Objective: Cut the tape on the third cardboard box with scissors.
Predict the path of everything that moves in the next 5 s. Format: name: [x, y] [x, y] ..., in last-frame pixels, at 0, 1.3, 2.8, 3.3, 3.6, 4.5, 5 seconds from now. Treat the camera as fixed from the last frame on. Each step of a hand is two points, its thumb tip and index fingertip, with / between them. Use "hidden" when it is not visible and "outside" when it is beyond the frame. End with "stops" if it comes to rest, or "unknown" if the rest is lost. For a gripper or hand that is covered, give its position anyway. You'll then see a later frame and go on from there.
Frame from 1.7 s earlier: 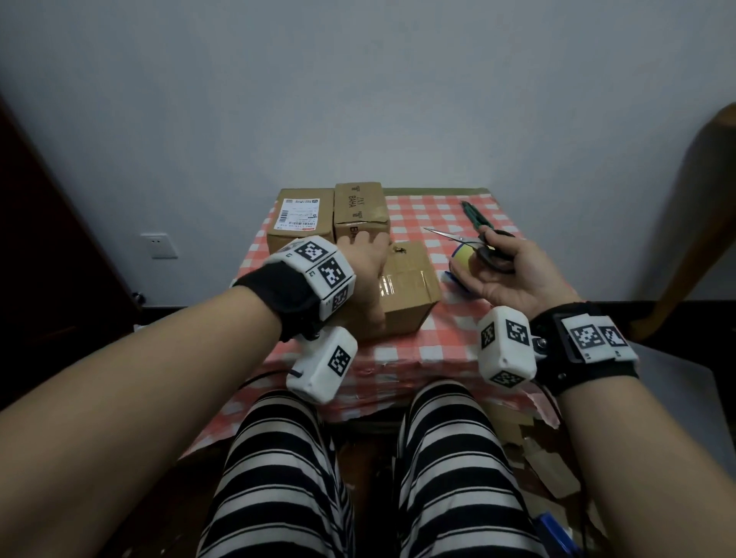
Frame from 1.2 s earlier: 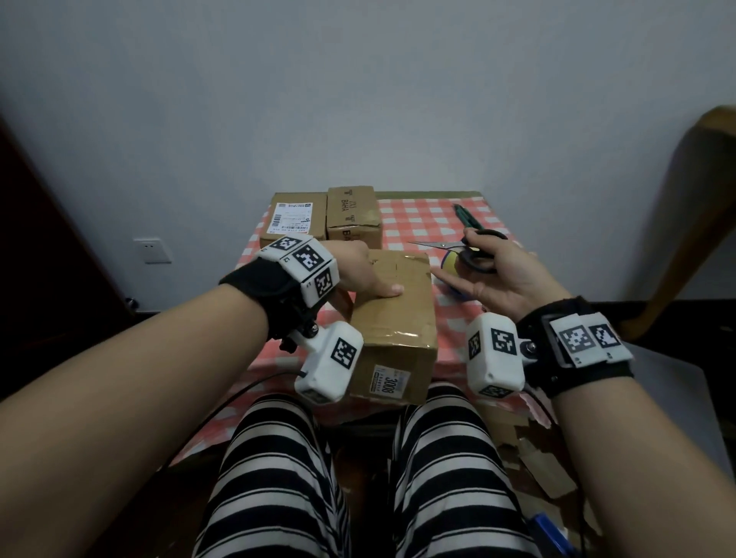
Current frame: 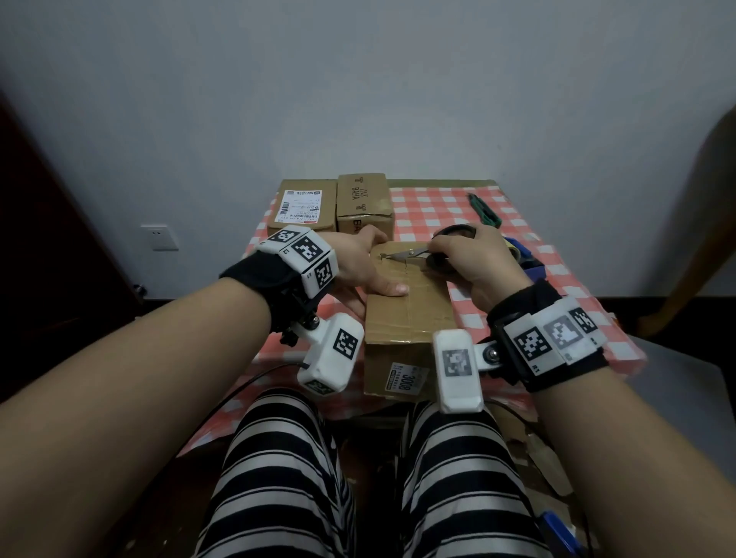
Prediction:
taped cardboard box with side label: [409, 320] [409, 319] [408, 317] [411, 317] [413, 306] [423, 297] [423, 298]
black-handled scissors: [430, 253] [433, 258] [439, 258] [446, 247] [441, 232] [437, 249] [433, 249]
left hand: [409, 300]/[393, 249] [411, 301]/[394, 248] [377, 262]/[388, 251] [372, 252]/[373, 252] [358, 251]/[368, 260] [363, 303]/[395, 244] [362, 306]/[391, 244]
right hand: [428, 239]/[437, 233] [436, 253]/[437, 245] [438, 252]/[442, 250] [444, 234]/[450, 235] [440, 218]/[445, 219] [433, 232]/[439, 236] [426, 228]/[434, 225]

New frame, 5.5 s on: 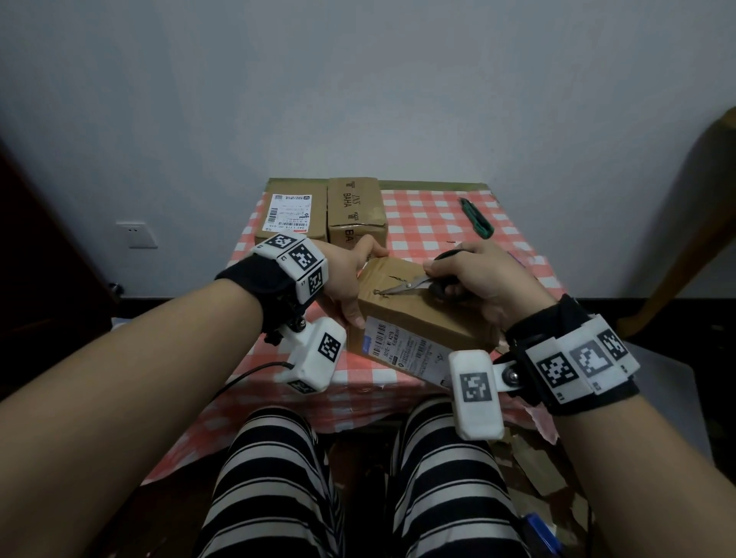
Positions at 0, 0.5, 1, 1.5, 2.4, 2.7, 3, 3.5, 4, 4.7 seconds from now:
taped cardboard box with side label: [419, 320] [418, 320] [419, 319] [422, 317] [404, 309] [408, 313] [411, 315] [415, 318] [410, 315] [409, 315]
black-handled scissors: [428, 282] [430, 289] [433, 289] [456, 260] [442, 282] [449, 293] [458, 308] [456, 325] [458, 331] [449, 314]
left hand: [354, 329]/[384, 262] [354, 331]/[384, 260] [355, 332]/[384, 260] [364, 331]/[378, 264] [375, 292]/[358, 291] [382, 301]/[358, 299] [389, 304]/[363, 299] [393, 316]/[366, 307] [391, 309]/[363, 303] [385, 303]/[356, 294]
right hand: [423, 264]/[430, 263] [432, 273]/[439, 269] [432, 275]/[439, 278] [454, 248]/[463, 252] [439, 272]/[447, 271] [444, 283]/[453, 281] [453, 298]/[464, 296] [453, 316]/[474, 313] [454, 320]/[483, 322] [450, 307]/[460, 306]

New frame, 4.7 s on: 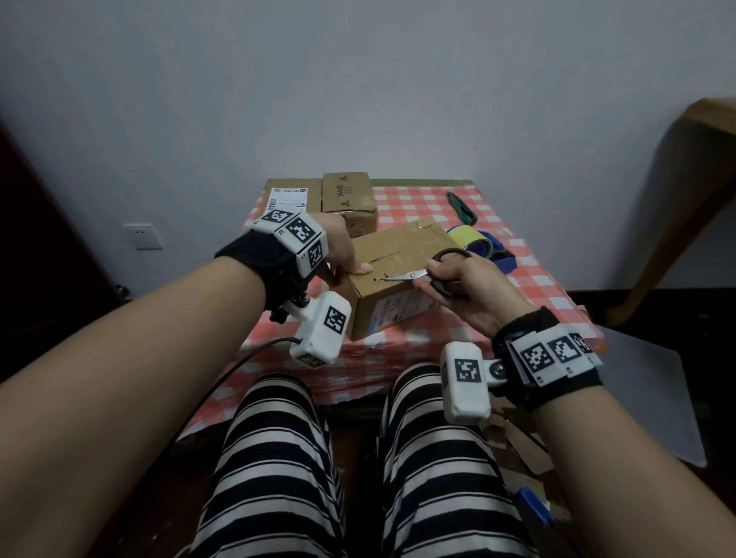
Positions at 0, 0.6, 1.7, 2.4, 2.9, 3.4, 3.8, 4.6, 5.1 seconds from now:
black-handled scissors: [428, 274] [424, 274] [424, 269] [430, 265] [427, 268] [423, 268] [423, 268] [448, 260] [451, 255]
right hand: [429, 268]/[437, 265] [424, 272]/[423, 265] [426, 266]/[424, 261] [434, 256]/[435, 252] [429, 261]/[428, 257] [425, 267]/[426, 259] [424, 265]/[423, 258] [445, 257]/[445, 249] [446, 251]/[448, 243]

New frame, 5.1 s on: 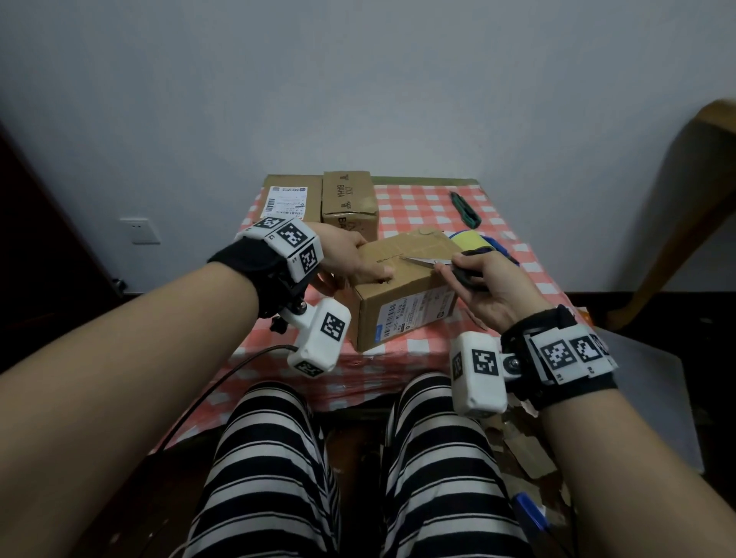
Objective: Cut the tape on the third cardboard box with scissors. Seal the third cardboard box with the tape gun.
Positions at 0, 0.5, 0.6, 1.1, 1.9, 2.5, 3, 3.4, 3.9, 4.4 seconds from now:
taped cardboard box with side label: [401, 289] [400, 288] [401, 289] [399, 288] [369, 280] [373, 283] [393, 279] [389, 277] [383, 279] [383, 279]
black-handled scissors: [454, 266] [452, 255] [452, 255] [452, 254] [457, 298] [447, 307] stops
blue tape gun with tape roll: [480, 246] [480, 246] [480, 246] [480, 246] [480, 246] [471, 254] [469, 248] [478, 237] [493, 176] [438, 146]
left hand: [393, 273]/[369, 257] [396, 266]/[366, 257] [395, 276]/[364, 258] [398, 245]/[363, 256] [323, 283]/[341, 230] [342, 295]/[357, 234] [363, 293]/[373, 236] [391, 284]/[377, 227] [442, 182]/[400, 188] [423, 153]/[408, 141]
right hand: [449, 261]/[452, 253] [448, 250]/[451, 243] [448, 250]/[449, 244] [449, 251]/[450, 245] [463, 298]/[451, 289] [487, 264]/[488, 253] [463, 241]/[478, 254] [487, 216]/[489, 227] [469, 202]/[463, 186] [418, 208]/[426, 188]

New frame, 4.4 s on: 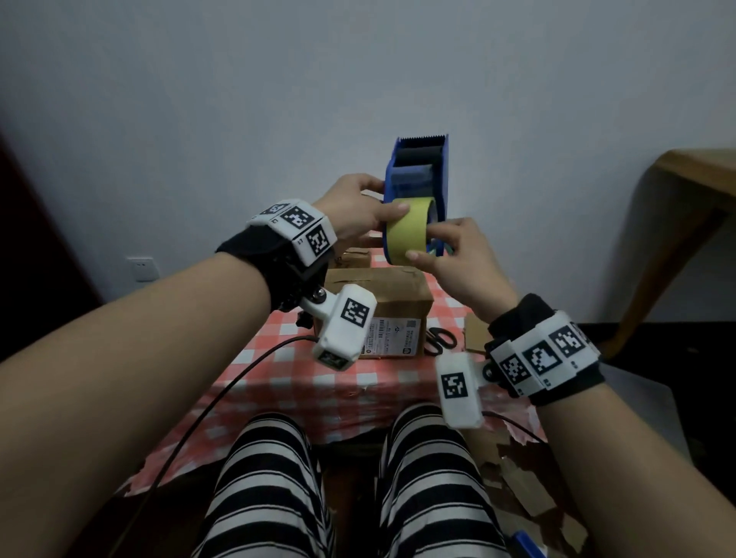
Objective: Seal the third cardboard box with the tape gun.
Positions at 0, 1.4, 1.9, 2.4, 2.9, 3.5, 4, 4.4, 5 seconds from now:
blue tape gun with tape roll: [415, 204] [405, 225] [375, 246] [359, 249] [396, 238] [421, 232] [400, 246] [395, 250] [393, 250]
left hand: [406, 206]/[394, 195] [366, 205]/[369, 219] [336, 251]/[341, 245] [320, 259]/[323, 252] [291, 264]/[293, 264] [311, 279]/[314, 280] [308, 288]/[310, 290] [311, 290]/[311, 294] [299, 279]/[291, 286]
right hand: [403, 251]/[411, 233] [428, 217]/[425, 209] [399, 239]/[401, 214] [394, 239]/[394, 213] [430, 227]/[434, 200] [467, 219]/[460, 204] [450, 233]/[440, 225] [449, 238]/[433, 232] [444, 237]/[431, 234]

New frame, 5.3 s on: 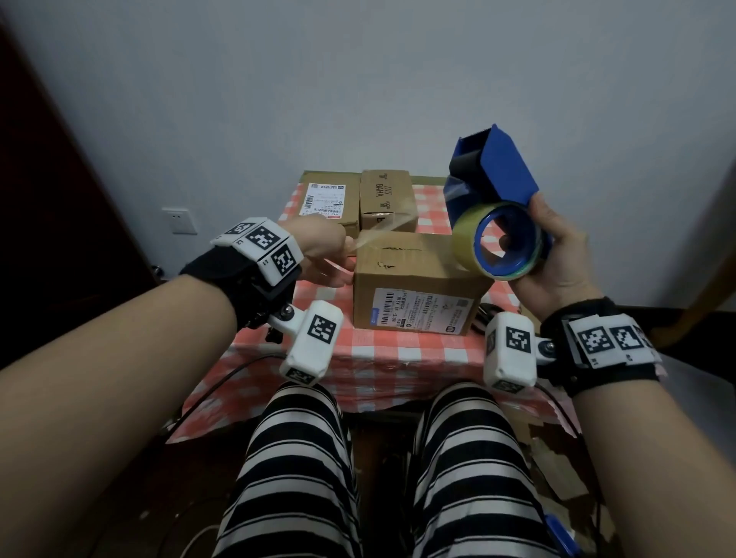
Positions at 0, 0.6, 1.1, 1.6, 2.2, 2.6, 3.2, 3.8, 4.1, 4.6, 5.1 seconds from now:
taped cardboard box with side label: [416, 283] [416, 283] [410, 292] [400, 291] [411, 294] stops
blue tape gun with tape roll: [496, 205] [508, 208] [500, 193] [484, 192] [548, 240] [556, 297] [534, 291] [537, 295] [534, 298] stops
left hand: [342, 248]/[354, 258] [365, 226]/[367, 229] [354, 228]/[354, 221] [355, 242]/[355, 247] [386, 241]/[382, 246] [389, 248]/[392, 250] [363, 262]/[377, 272] [373, 266]/[382, 269] [371, 272]/[368, 281] [376, 267]/[368, 258] [372, 264]/[384, 255]
right hand: [527, 197]/[513, 199] [539, 187]/[529, 196] [531, 167]/[517, 177] [515, 174]/[490, 183] [589, 240]/[568, 236] [606, 294]/[559, 270] [576, 292]/[552, 273] [585, 296]/[543, 269] [576, 299]/[539, 275] [571, 301]/[548, 281] [571, 303]/[545, 283]

